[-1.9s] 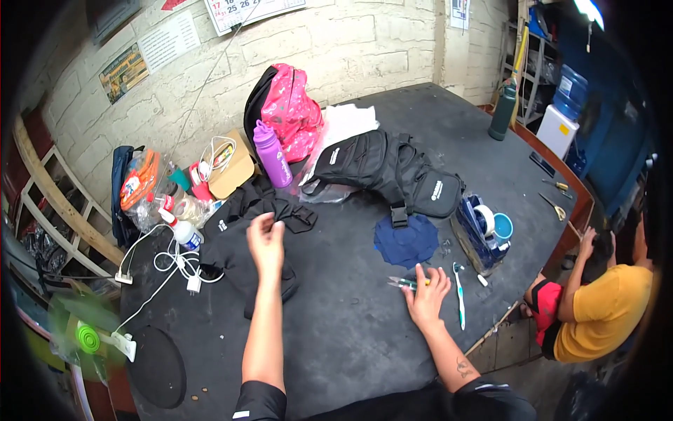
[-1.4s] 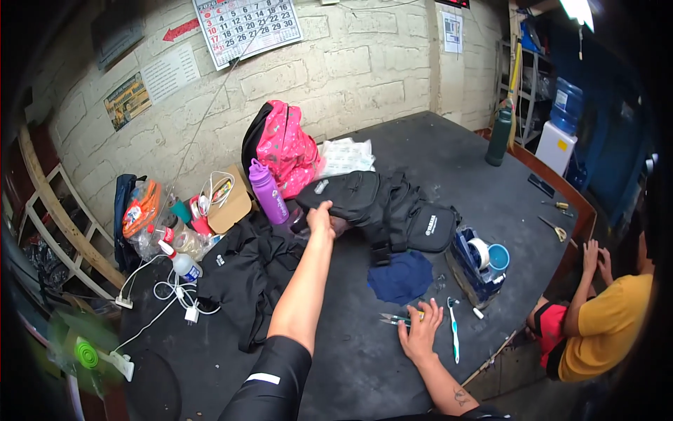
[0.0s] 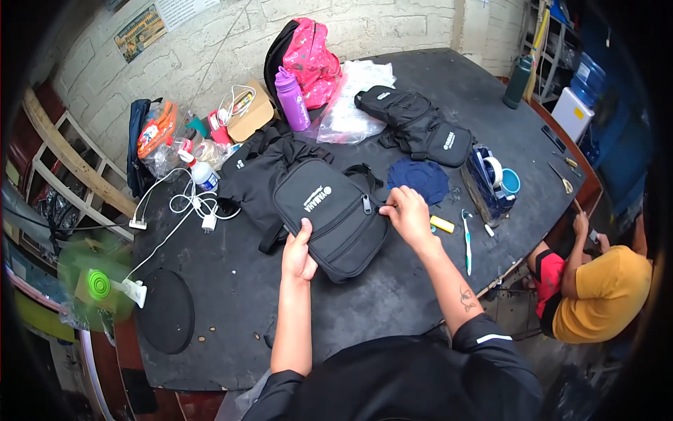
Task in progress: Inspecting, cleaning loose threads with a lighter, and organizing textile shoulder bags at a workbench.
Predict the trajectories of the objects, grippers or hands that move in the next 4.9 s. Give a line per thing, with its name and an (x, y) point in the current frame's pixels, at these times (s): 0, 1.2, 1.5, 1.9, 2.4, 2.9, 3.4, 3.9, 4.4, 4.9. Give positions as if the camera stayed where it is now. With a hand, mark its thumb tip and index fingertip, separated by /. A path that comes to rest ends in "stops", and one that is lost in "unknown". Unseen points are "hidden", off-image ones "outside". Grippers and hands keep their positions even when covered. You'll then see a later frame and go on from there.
black Yamaha shoulder bag: (330, 219) (343, 207) (326, 172) (344, 175) (306, 224) (289, 228) (312, 249) (310, 268) (319, 274) (321, 267)
left hand: (302, 218)/(313, 208) (290, 189)/(316, 186) (301, 203)/(299, 179) (299, 212)/(309, 199) unknown
right hand: (381, 216)/(385, 205) (347, 198)/(355, 189) (384, 214)/(345, 207) (407, 181)/(380, 177) (372, 228)/(354, 245) (363, 233)/(368, 259) (362, 199)/(355, 204) (351, 186)/(343, 201) (362, 189)/(365, 211) (365, 191)/(364, 213)

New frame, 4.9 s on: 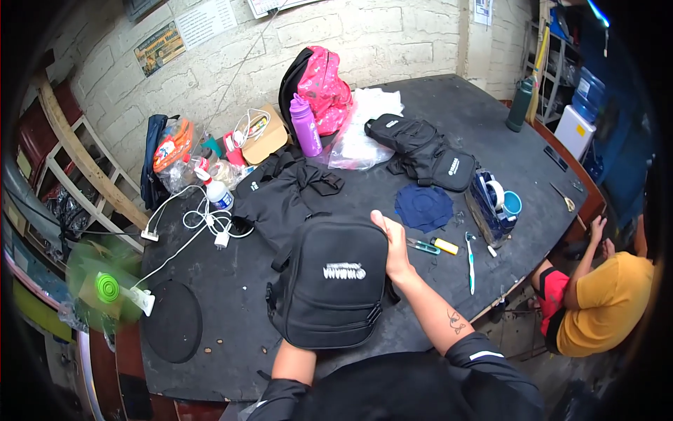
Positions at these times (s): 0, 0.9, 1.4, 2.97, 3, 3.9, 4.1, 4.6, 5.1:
black Yamaha shoulder bag: (332, 282) (325, 281) (321, 281) (352, 226) (352, 226) (331, 225) (322, 230) (369, 248) (359, 241)
right hand: (374, 214)/(372, 234) (374, 210)/(353, 205) (378, 222)/(352, 214) (370, 177)/(353, 176) (369, 178)/(357, 175) (430, 203)/(418, 208) (401, 215)/(390, 228) (376, 160)/(384, 185) (372, 240)/(380, 226)

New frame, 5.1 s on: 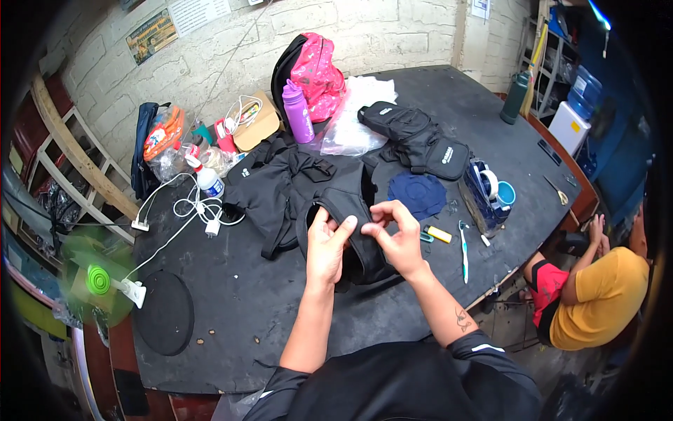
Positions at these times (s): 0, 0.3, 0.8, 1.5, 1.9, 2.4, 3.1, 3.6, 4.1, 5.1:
green thread snips: (426, 237) (426, 237) (420, 228) (397, 199) (394, 208) (392, 209) (396, 212) (392, 209) (407, 193) (427, 242)
left hand: (354, 219)/(345, 197) (351, 219)/(341, 195) (368, 213)/(358, 194) (369, 205)/(366, 190) (367, 206)/(367, 196) (380, 221)/(365, 196) (376, 223)/(364, 197) (372, 224)/(359, 196) (369, 228)/(356, 197) (346, 208)/(359, 195)
right hand: (366, 225)/(375, 212) (358, 236)/(360, 225) (426, 231)/(428, 227) (400, 202)/(407, 205) (394, 207)/(407, 210) (396, 206)/(407, 209) (389, 211)/(402, 215) (390, 204)/(403, 208) (403, 195)/(409, 202) (397, 179)/(386, 203)

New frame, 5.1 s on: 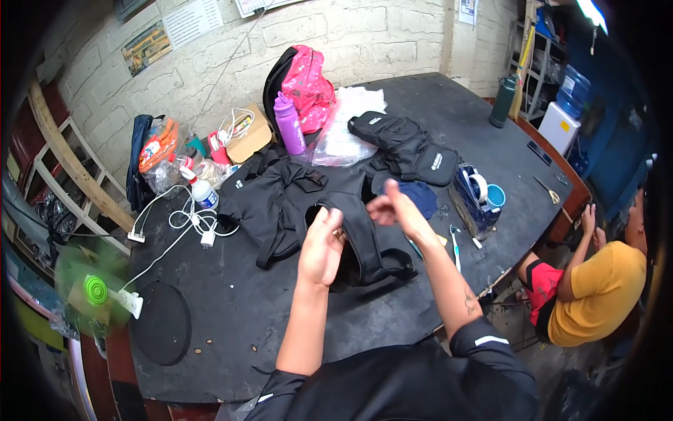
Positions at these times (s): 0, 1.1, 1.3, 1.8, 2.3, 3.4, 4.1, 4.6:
black Yamaha shoulder bag: (352, 229) (361, 247) (351, 251) (351, 271) (337, 257) (370, 251) (343, 225) (347, 220)
left hand: (337, 216)/(349, 203) (303, 183)/(306, 175) (297, 190)/(301, 179) (337, 214)/(302, 183) (297, 215)/(275, 199) (311, 218)/(336, 222) (253, 205)/(272, 195) (259, 200)/(277, 182)
right hand: (386, 187)/(376, 210) (356, 231)/(366, 219) (354, 224)/(363, 218) (353, 211)/(359, 213) (378, 228)/(375, 228) (385, 238)/(362, 188) (395, 178)/(386, 170) (406, 173)/(415, 166)

